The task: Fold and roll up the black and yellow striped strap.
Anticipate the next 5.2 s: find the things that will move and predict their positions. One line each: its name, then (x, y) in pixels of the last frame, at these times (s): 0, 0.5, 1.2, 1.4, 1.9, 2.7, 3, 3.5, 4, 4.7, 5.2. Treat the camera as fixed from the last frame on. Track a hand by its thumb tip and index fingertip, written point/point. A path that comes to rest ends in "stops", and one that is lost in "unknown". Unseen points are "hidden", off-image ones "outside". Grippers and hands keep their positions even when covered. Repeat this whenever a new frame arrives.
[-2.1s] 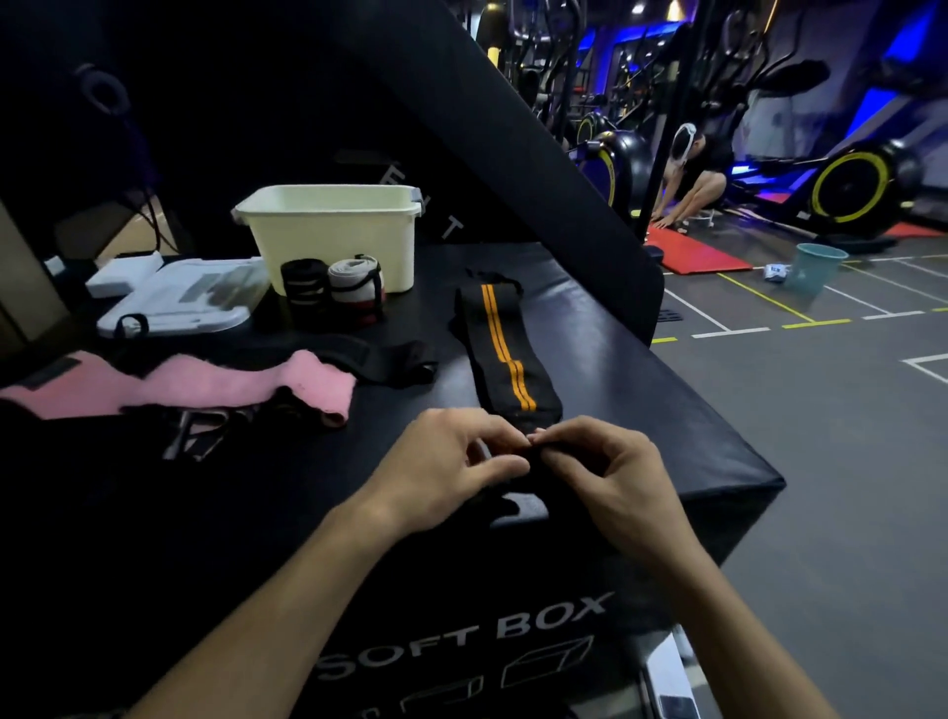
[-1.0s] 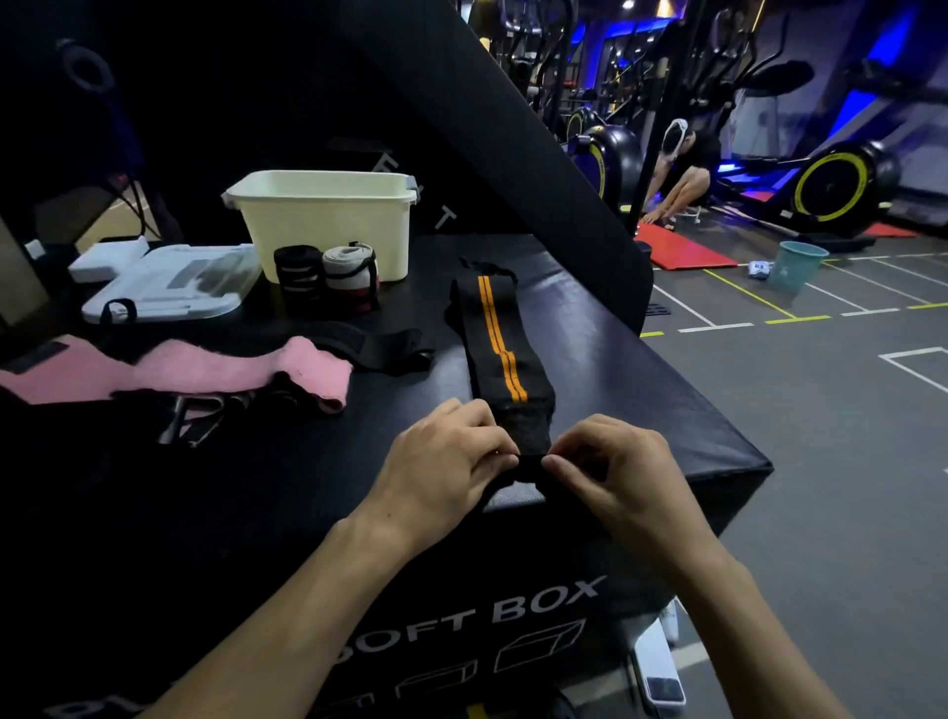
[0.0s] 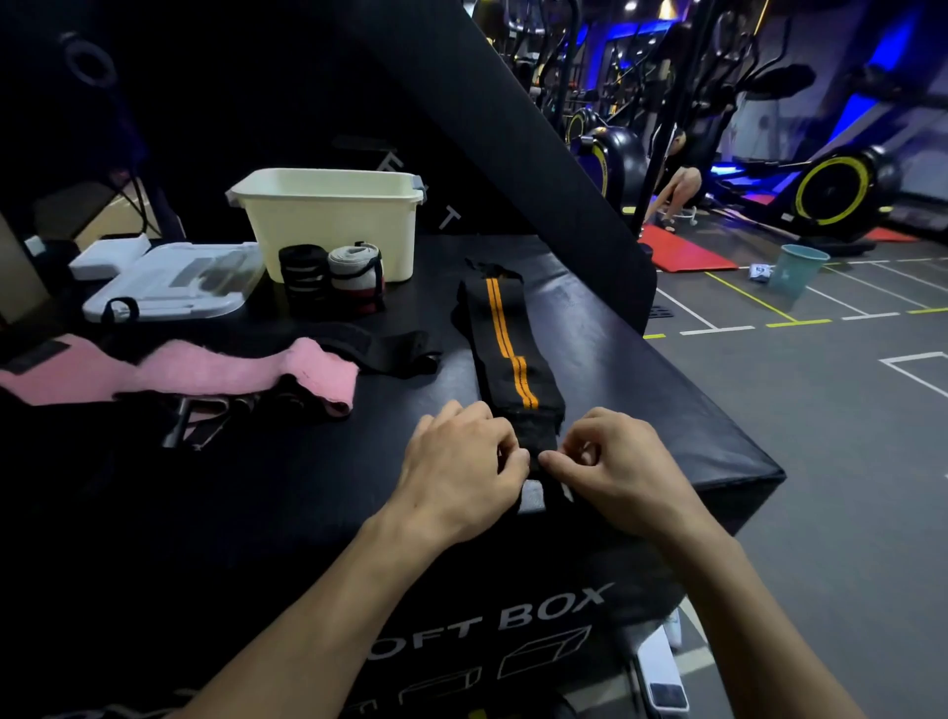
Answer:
left hand: (531, 439)/(512, 452) (547, 452)/(518, 448) (534, 438)/(516, 449) (534, 442)/(513, 453) (539, 453)/(519, 448) (532, 452)/(523, 435) (531, 430)/(523, 429) (524, 404)/(517, 417) (526, 412)/(518, 410) (522, 417)/(520, 405) (520, 411)/(518, 420)
right hand: (539, 454)/(570, 470) (538, 453)/(573, 471) (542, 457)/(559, 464) (538, 447)/(559, 462) (535, 449)/(559, 453) (539, 434)/(551, 451) (539, 430)/(546, 437) (537, 458)/(537, 432) (529, 431)/(534, 415) (533, 406)/(536, 400) (532, 463)/(526, 412)

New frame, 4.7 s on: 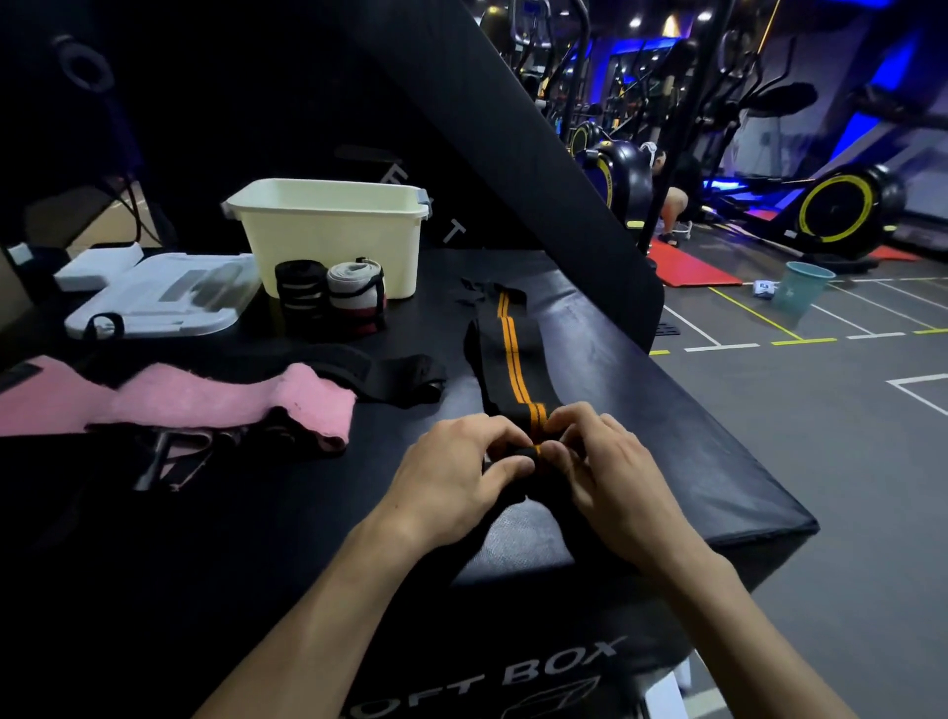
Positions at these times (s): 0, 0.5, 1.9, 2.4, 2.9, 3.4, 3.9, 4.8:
black strap with yellow-orange stripes: (518, 388) (519, 402) (533, 444) (526, 424) (524, 423) (526, 429) (521, 421) (527, 432)
left hand: (534, 460)/(532, 444) (531, 452)/(529, 461) (532, 377)/(511, 360) (505, 348)/(505, 336) (502, 345)/(502, 344) (526, 374)/(504, 341) (528, 373)/(515, 340) (545, 395)/(530, 371)
right hand: (545, 445)/(548, 438) (544, 509)/(538, 453) (558, 498)/(544, 491) (558, 500)/(543, 487) (555, 488)/(542, 487) (552, 477)/(550, 498) (528, 463)/(534, 458) (529, 528)/(530, 468)

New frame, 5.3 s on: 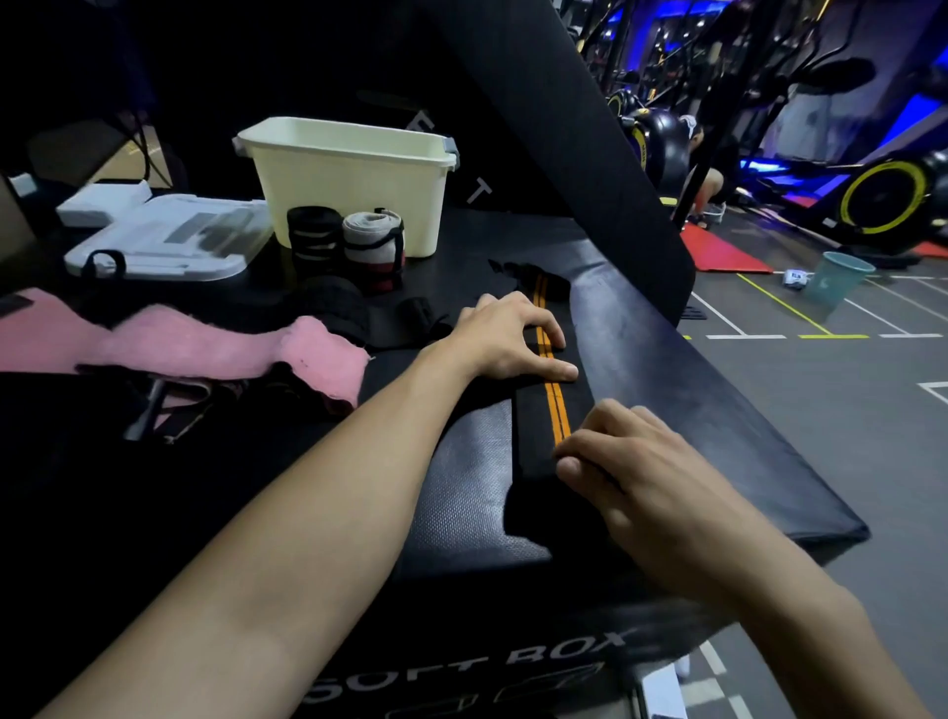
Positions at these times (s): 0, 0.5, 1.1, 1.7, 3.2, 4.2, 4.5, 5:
left hand: (581, 371)/(563, 343) (578, 363)/(563, 341) (578, 360)/(561, 338) (582, 376)/(547, 352) (578, 358)/(548, 342) (572, 363)/(566, 354) (542, 351)/(558, 343) (544, 369)/(561, 340)
right hand: (557, 459)/(551, 469) (544, 430)/(565, 418) (546, 492)/(553, 428) (545, 440)/(551, 425) (539, 450)/(545, 386) (555, 380)/(561, 379) (543, 418)/(553, 384) (545, 441)/(546, 380)

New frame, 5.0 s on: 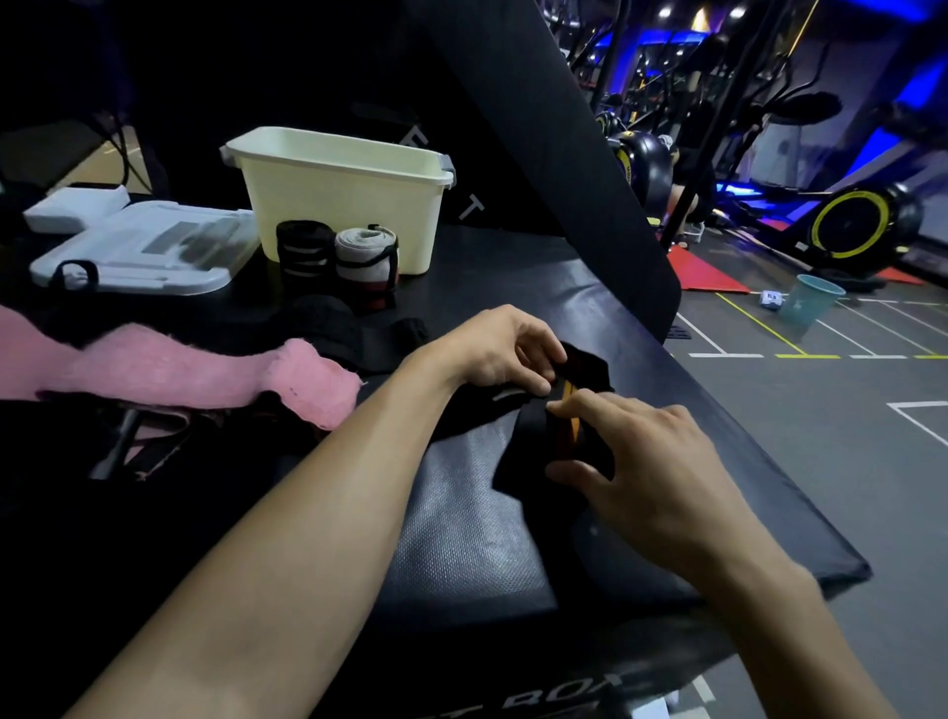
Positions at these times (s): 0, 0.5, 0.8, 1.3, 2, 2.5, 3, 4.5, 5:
black strap with yellow-orange stripes: (563, 422) (552, 406) (556, 398) (567, 392) (656, 391) (663, 397) (644, 410) (654, 403) (654, 398)
left hand: (543, 396)/(560, 365) (546, 393)/(557, 369) (549, 392)/(559, 372) (538, 385)/(554, 368) (628, 387)/(641, 343) (630, 381)/(646, 348) (647, 405)/(651, 364) (664, 383)/(658, 360) (676, 384)/(655, 365)
right hand: (549, 476)/(550, 412) (567, 394)/(559, 388) (568, 377)/(574, 371) (551, 431)/(569, 360) (684, 375)/(656, 382) (716, 383)/(656, 381) (663, 397)/(640, 385) (685, 402)/(649, 375) (643, 405)/(669, 369)

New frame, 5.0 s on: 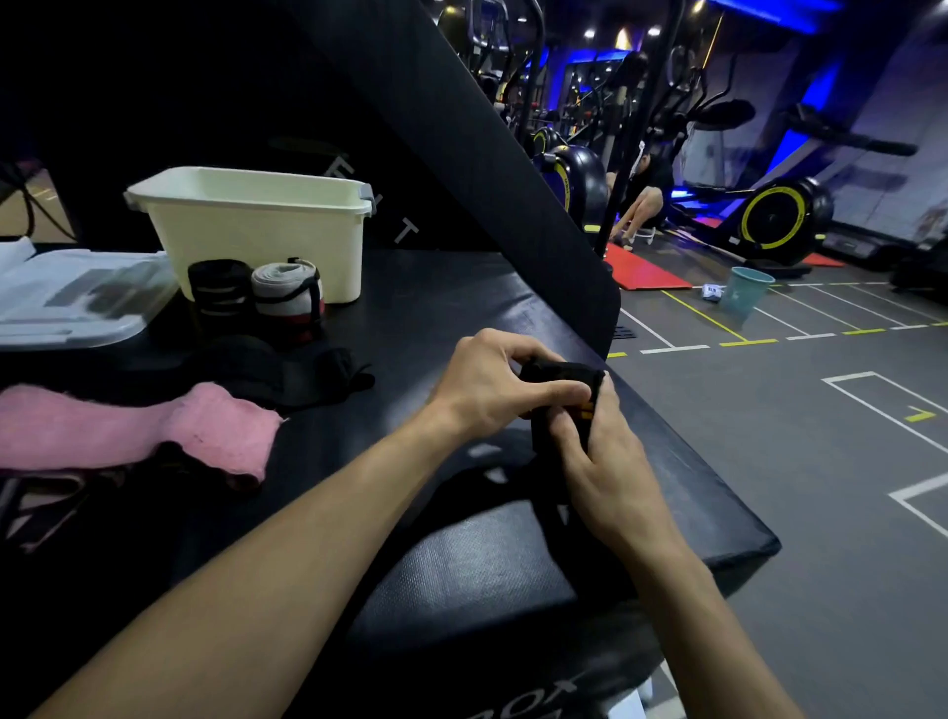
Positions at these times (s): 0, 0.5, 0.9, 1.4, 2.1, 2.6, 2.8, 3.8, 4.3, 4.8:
black strap with yellow-orange stripes: (567, 405) (583, 407) (566, 406) (571, 403) (570, 403) (561, 400) (556, 396) (569, 386) (579, 387) (557, 378)
left hand: (582, 389)/(565, 373) (543, 376)/(543, 368) (521, 345)/(530, 334) (520, 347)/(526, 338) (523, 354)/(539, 349) (519, 347)/(516, 372) (532, 333)/(527, 366) (514, 318)/(524, 316) (517, 329)/(527, 313) (528, 338)/(522, 324)
right hand: (553, 413)/(583, 374) (565, 414)/(584, 381) (546, 413)/(561, 383) (560, 406)/(566, 389) (553, 410)/(563, 384) (564, 400)/(567, 380) (568, 402)/(559, 383) (547, 401)/(577, 355) (560, 411)/(593, 354) (564, 379)/(558, 363)

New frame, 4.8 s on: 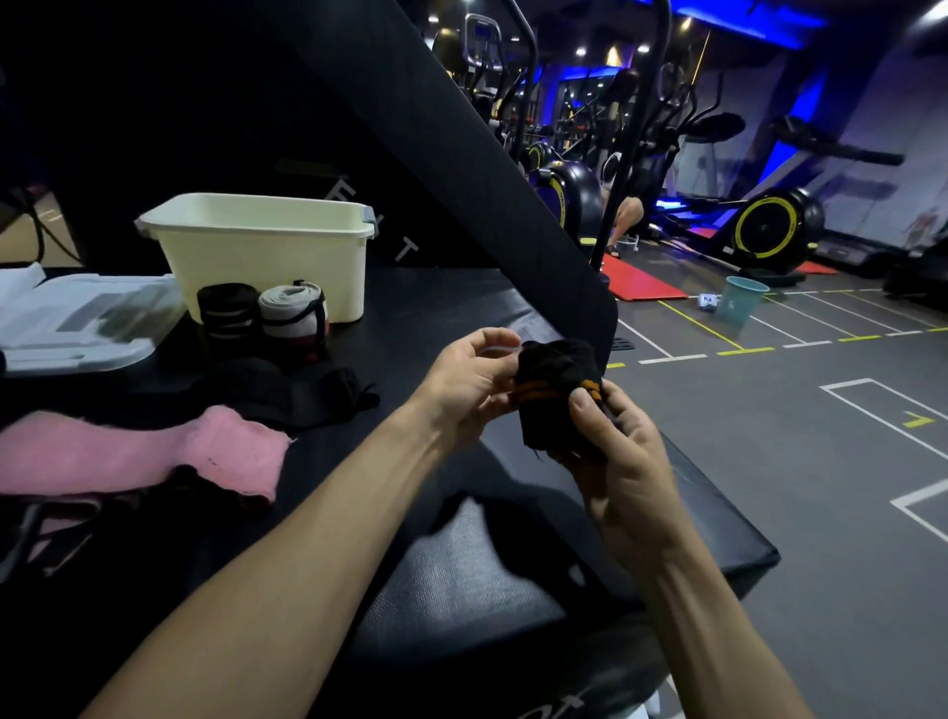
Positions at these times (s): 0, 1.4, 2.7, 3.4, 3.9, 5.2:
black strap with yellow-orange stripes: (558, 396) (573, 418) (573, 408) (579, 427) (583, 442) (605, 431)
left hand: (529, 357)/(523, 344) (538, 393)/(548, 387) (543, 378)/(552, 384) (547, 395)/(552, 410) (551, 406)/(550, 414) (551, 421)/(566, 405)
right hand: (565, 398)/(559, 382) (544, 440)/(563, 408) (545, 443)/(579, 390) (561, 465)/(581, 383) (571, 483)/(575, 410) (599, 406)/(591, 404)

